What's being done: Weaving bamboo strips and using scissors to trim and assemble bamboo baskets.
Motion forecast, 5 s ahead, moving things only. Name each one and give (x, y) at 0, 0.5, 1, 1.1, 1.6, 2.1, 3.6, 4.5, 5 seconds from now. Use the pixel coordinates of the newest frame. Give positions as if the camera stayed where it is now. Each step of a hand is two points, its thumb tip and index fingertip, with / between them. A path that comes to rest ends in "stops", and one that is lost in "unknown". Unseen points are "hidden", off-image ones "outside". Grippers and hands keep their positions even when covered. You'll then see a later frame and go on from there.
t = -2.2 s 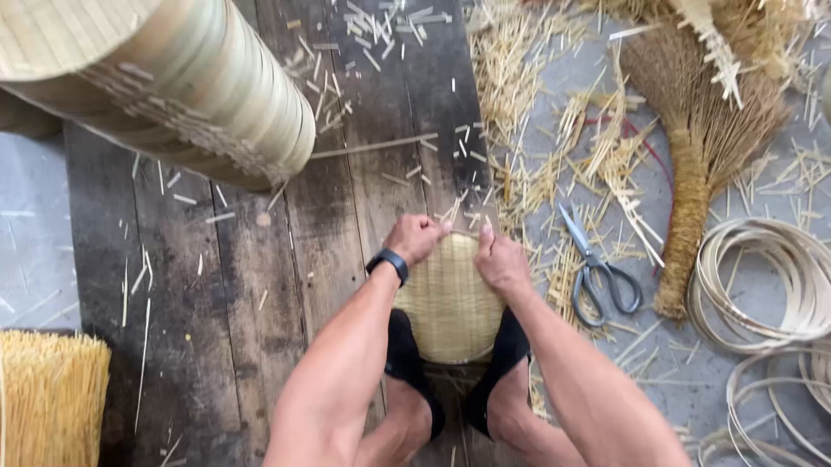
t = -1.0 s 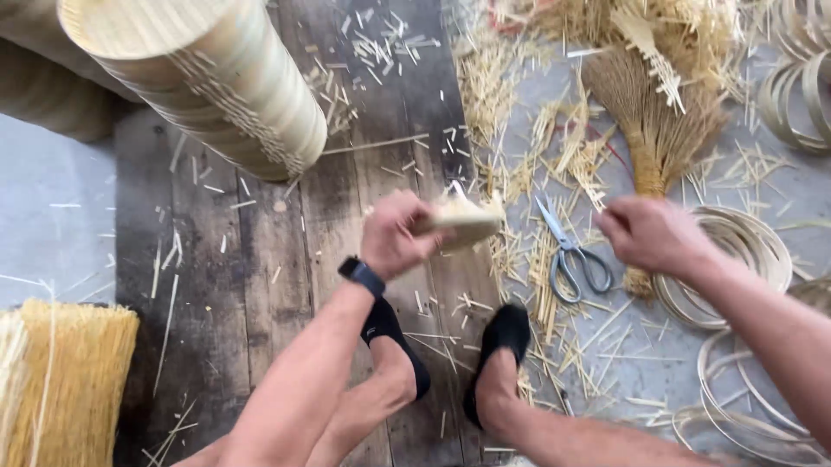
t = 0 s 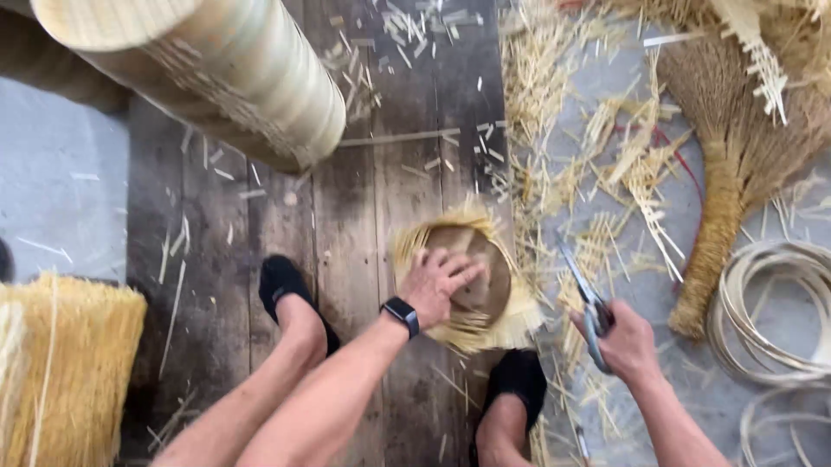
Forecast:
metal scissors: (588, 301) (547, 267) (547, 262) (545, 258) (552, 265) (532, 254) (536, 263) (526, 257) (540, 270)
left hand: (446, 295)/(473, 258) (479, 296)/(462, 235) (460, 314)/(472, 249) (457, 314)/(472, 249) (444, 280)/(448, 225) (410, 219)/(413, 218) (453, 303)/(479, 256) (482, 312)/(475, 281) (478, 329)/(477, 273)
right hand: (572, 319)/(601, 319) (571, 285)/(582, 282) (560, 274)/(583, 269) (551, 280)/(581, 263) (572, 279)/(583, 276) (541, 275)/(570, 254) (559, 276)/(573, 267) (555, 275)/(561, 270) (567, 276)/(579, 276)

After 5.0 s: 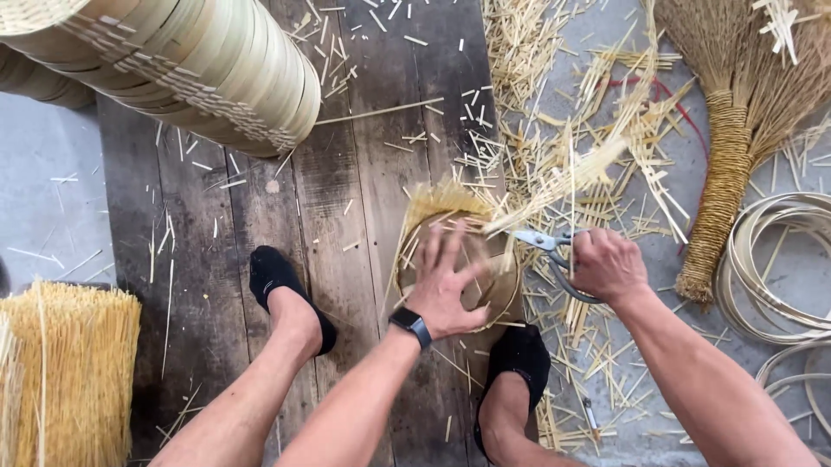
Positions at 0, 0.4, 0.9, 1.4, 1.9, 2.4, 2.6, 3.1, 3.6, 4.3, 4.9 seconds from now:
metal scissors: (547, 244) (544, 241) (543, 241) (544, 240) (533, 238) (518, 240) (517, 238) (620, 195) (616, 204) stops
round woven bamboo basket: (457, 267) (458, 267) (460, 275) (454, 272) (454, 277) (452, 282) (451, 282) (465, 283) (479, 299) (481, 289) (480, 272)
round wooden mold with handle: (460, 267) (459, 267) (462, 275) (458, 274) (456, 278) (454, 284) (453, 284) (468, 280) (478, 305) (480, 293) (479, 271)
left hand: (484, 309)/(480, 251) (476, 289)/(459, 226) (465, 291)/(464, 231) (458, 295)/(476, 238) (456, 303)/(491, 265) (459, 316)/(488, 288) (453, 319)/(487, 294) (492, 285)/(472, 251) (461, 228)/(451, 242) (437, 264)/(432, 258) (427, 290)/(436, 287)
right hand: (575, 249)/(589, 248) (574, 251)/(588, 249) (575, 252)/(584, 245) (564, 250)/(582, 239) (547, 258)/(571, 230) (528, 260)/(558, 227) (544, 249)/(555, 238) (604, 242)/(655, 221) (504, 257)/(509, 248) (530, 290)/(536, 284) (531, 288)/(526, 285)

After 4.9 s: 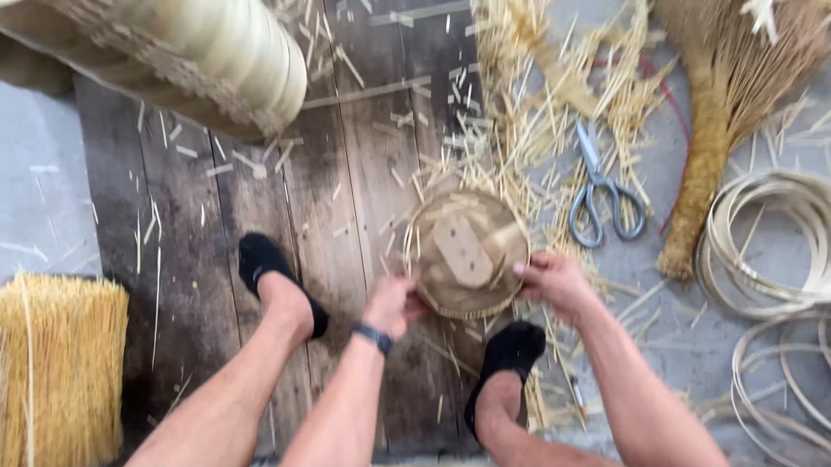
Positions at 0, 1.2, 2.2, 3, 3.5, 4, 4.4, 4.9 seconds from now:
round woven bamboo basket: (466, 254) (461, 244) (466, 267) (441, 258) (435, 261) (437, 253) (432, 227) outside
round wooden mold with handle: (465, 253) (469, 246) (480, 273) (550, 275) (579, 268) (579, 267) (565, 258) (563, 269)
left hand: (414, 273)/(424, 271) (424, 287)/(424, 282) (444, 231)/(445, 228) (375, 267)/(381, 265) (380, 257)/(374, 257) (389, 263)/(352, 242) (394, 293)/(413, 276) outside
right hand: (516, 267)/(511, 265) (496, 262)/(524, 235) (472, 284)/(498, 269) (569, 281)/(561, 259) (595, 276)/(594, 257) (593, 274)/(593, 256) (584, 270)/(583, 255) (579, 272)/(579, 259)

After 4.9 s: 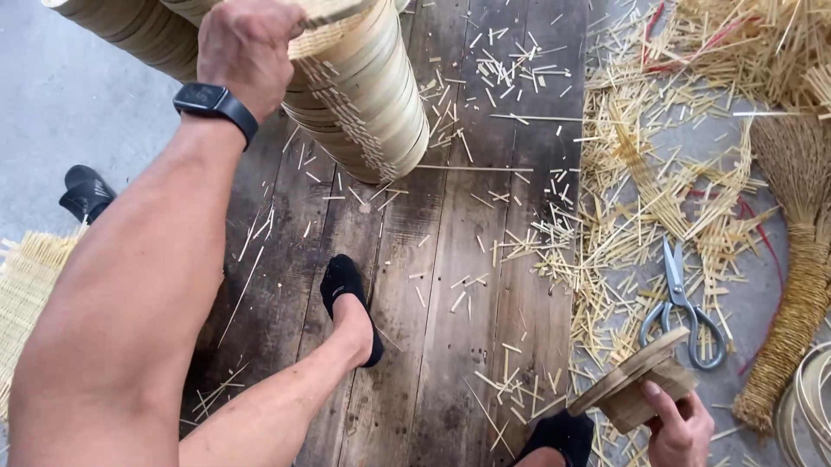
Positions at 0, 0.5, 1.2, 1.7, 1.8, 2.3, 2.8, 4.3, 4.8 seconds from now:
round woven bamboo basket: (325, 16) (285, 15) hidden hidden hidden hidden hidden hidden hidden
round wooden mold with handle: (636, 379) (620, 367) (568, 319) (578, 317) (579, 317) (587, 315) (548, 313) hidden hidden
woven bamboo mat: (26, 298) (26, 298) (26, 298) (53, 320) (43, 313) (203, 258) (193, 254) (532, 302) (538, 295)
bunch of woven bamboo mats: hidden hidden (47, 322) (75, 320) (68, 312) (216, 262) (207, 257) (316, 236) (316, 236)
left hand: (273, 27)/(302, 32) (268, 51)/(288, 47) (171, 310)/(126, 275) (125, 360)/(76, 337) (108, 357)/(77, 340) (253, 290)/(250, 267) (253, 277)/(245, 268) (480, 297)/(466, 278) (452, 258)/(421, 238)
right hand: (656, 387)/(654, 374) (637, 372)/(638, 357) (574, 403)/(581, 381) unknown

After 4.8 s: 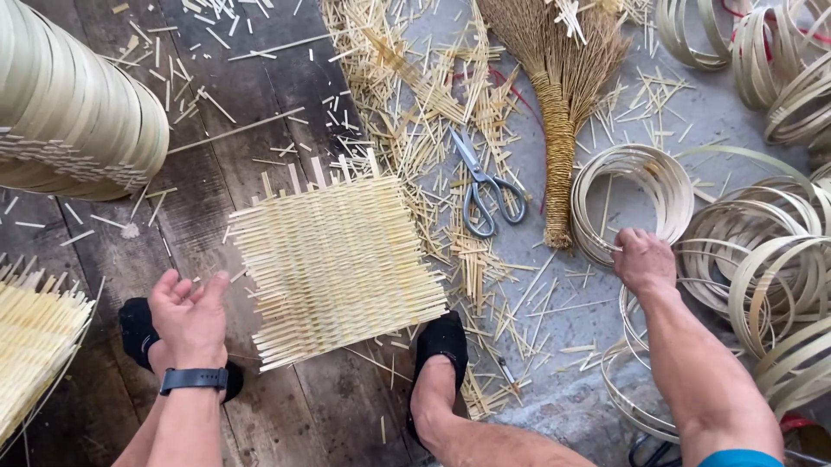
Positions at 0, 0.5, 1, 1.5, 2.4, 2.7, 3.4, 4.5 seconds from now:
thin bamboo hoop: (632, 205) (646, 205) (671, 190) (510, 210) (353, 301) (308, 255) (278, 270) (328, 287)
left hand: (223, 278)/(175, 274) (222, 275)/(183, 269) (264, 261)/(234, 247) (449, 239)/(441, 205) (230, 277)/(253, 301) (158, 304)/(218, 313) (145, 329)/(185, 352) (260, 310)/(255, 307)
right hand: (611, 255)/(620, 240) (619, 231)/(629, 220) (641, 232)/(648, 226) (523, 286)/(516, 268) (387, 207)/(386, 251) (401, 187)/(414, 237) (387, 237)/(361, 273) (386, 265)/(386, 245)

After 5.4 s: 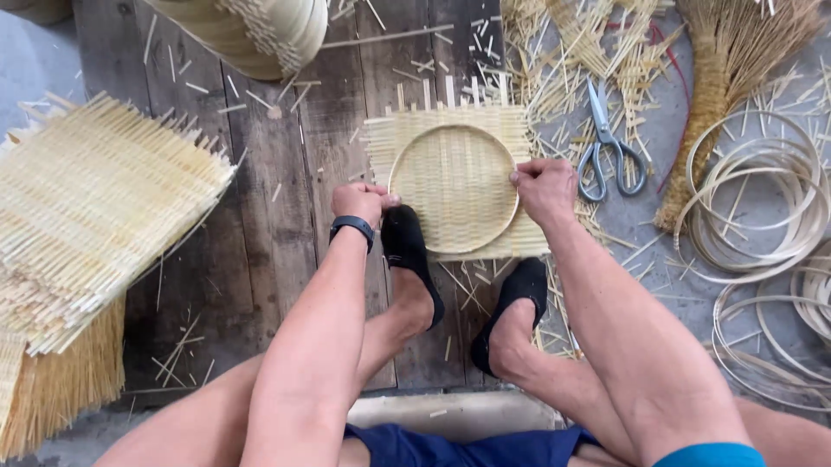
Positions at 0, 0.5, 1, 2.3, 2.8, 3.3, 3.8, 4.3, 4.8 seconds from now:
metal scissors: (605, 139) (605, 139) (605, 139) (605, 139) (605, 139) (605, 139) (605, 139) (575, 155) (581, 204)
woven bamboo mat: (453, 184) (453, 184) (441, 177) (456, 178) (450, 210) (459, 195) (470, 148) (438, 204) (440, 201)
thin bamboo hoop: (453, 189) (451, 189) (444, 182) (455, 187) (450, 209) (459, 194) (470, 147) (440, 207) (440, 203)
left hand: (394, 201)/(384, 195) (390, 199)/(383, 194) (442, 139)/(438, 125) (449, 134)/(449, 126) (446, 129)/(438, 145) (426, 130)/(418, 153) (474, 132)/(457, 117) (440, 272)/(434, 236) (467, 238)/(466, 192)
right hand: (514, 174)/(520, 167) (512, 178)/(516, 171) (422, 262)/(420, 187) (422, 249)/(419, 201) (470, 137)/(469, 140) (621, 97)/(598, 109) (659, 196)/(655, 201) (570, 202)/(593, 180) (552, 236)/(577, 236)

